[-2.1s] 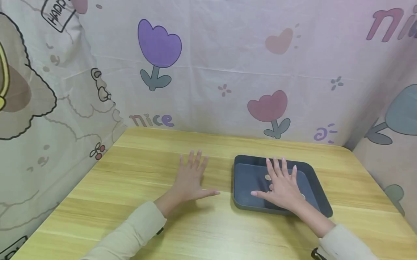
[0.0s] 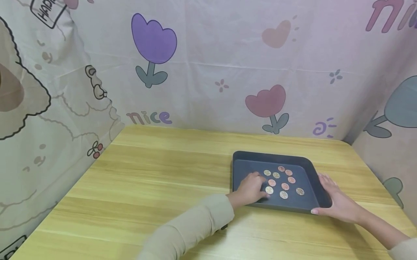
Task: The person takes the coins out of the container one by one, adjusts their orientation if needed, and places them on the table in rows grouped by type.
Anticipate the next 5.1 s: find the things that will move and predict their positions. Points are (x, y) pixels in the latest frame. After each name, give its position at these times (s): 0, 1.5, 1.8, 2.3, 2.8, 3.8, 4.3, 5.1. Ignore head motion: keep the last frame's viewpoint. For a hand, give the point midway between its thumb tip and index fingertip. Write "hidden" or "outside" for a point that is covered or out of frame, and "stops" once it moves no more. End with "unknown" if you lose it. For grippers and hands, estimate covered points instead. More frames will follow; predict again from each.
gold coin: (269, 190) (265, 190) (260, 183) (231, 163) (218, 166) stops
left hand: (266, 192) (261, 193) (255, 183) (225, 163) (211, 168) (218, 159) (246, 162) (269, 178)

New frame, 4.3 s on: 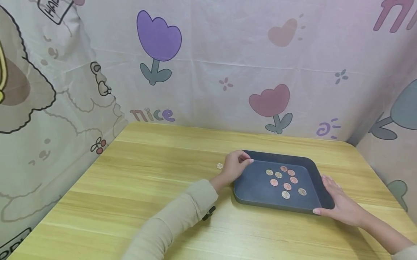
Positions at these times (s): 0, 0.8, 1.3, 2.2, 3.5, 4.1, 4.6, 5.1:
copper coin: (274, 183) (274, 183) (275, 183) (274, 183) (225, 174) (219, 181) stops
left hand: (249, 161) (272, 178) (272, 182) (268, 184) (218, 176) (211, 183) (216, 175) (245, 172)

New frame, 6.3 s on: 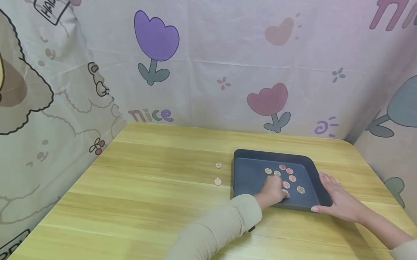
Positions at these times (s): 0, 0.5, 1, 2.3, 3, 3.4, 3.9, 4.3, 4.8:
gold coin: (285, 194) (283, 193) (280, 193) (238, 173) (212, 164) (205, 164) stops

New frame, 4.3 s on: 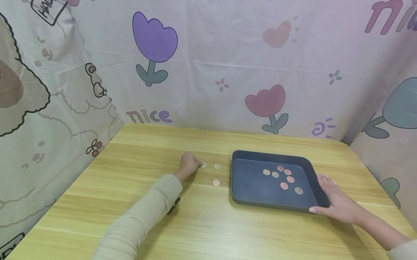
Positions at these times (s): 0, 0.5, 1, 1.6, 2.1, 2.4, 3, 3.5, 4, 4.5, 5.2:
gold coin: (266, 172) (266, 172) (266, 172) (266, 172) (266, 172) (268, 172) (266, 173) (269, 175) (270, 172) (267, 171) (245, 166)
left hand: (197, 166) (208, 149) (231, 152) (259, 162) (266, 166) (265, 169) (264, 175) (264, 175) (265, 172) (261, 171) (238, 166)

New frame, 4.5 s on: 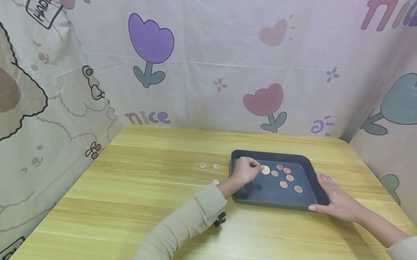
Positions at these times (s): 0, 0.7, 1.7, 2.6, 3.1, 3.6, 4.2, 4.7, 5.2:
gold coin: (266, 170) (243, 166) (208, 159) (190, 164) stops
left hand: (260, 170) (237, 166) (201, 160) (181, 166) (181, 168) (183, 163) (205, 151) (228, 157) (248, 161)

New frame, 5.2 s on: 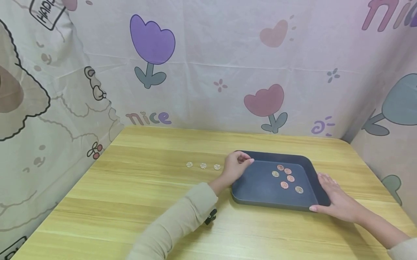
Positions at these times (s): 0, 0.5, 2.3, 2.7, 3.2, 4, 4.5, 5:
copper coin: (285, 185) (285, 185) hidden (280, 184) (257, 174) (207, 175) (200, 182) (200, 183)
left hand: (248, 161) (267, 169) unknown

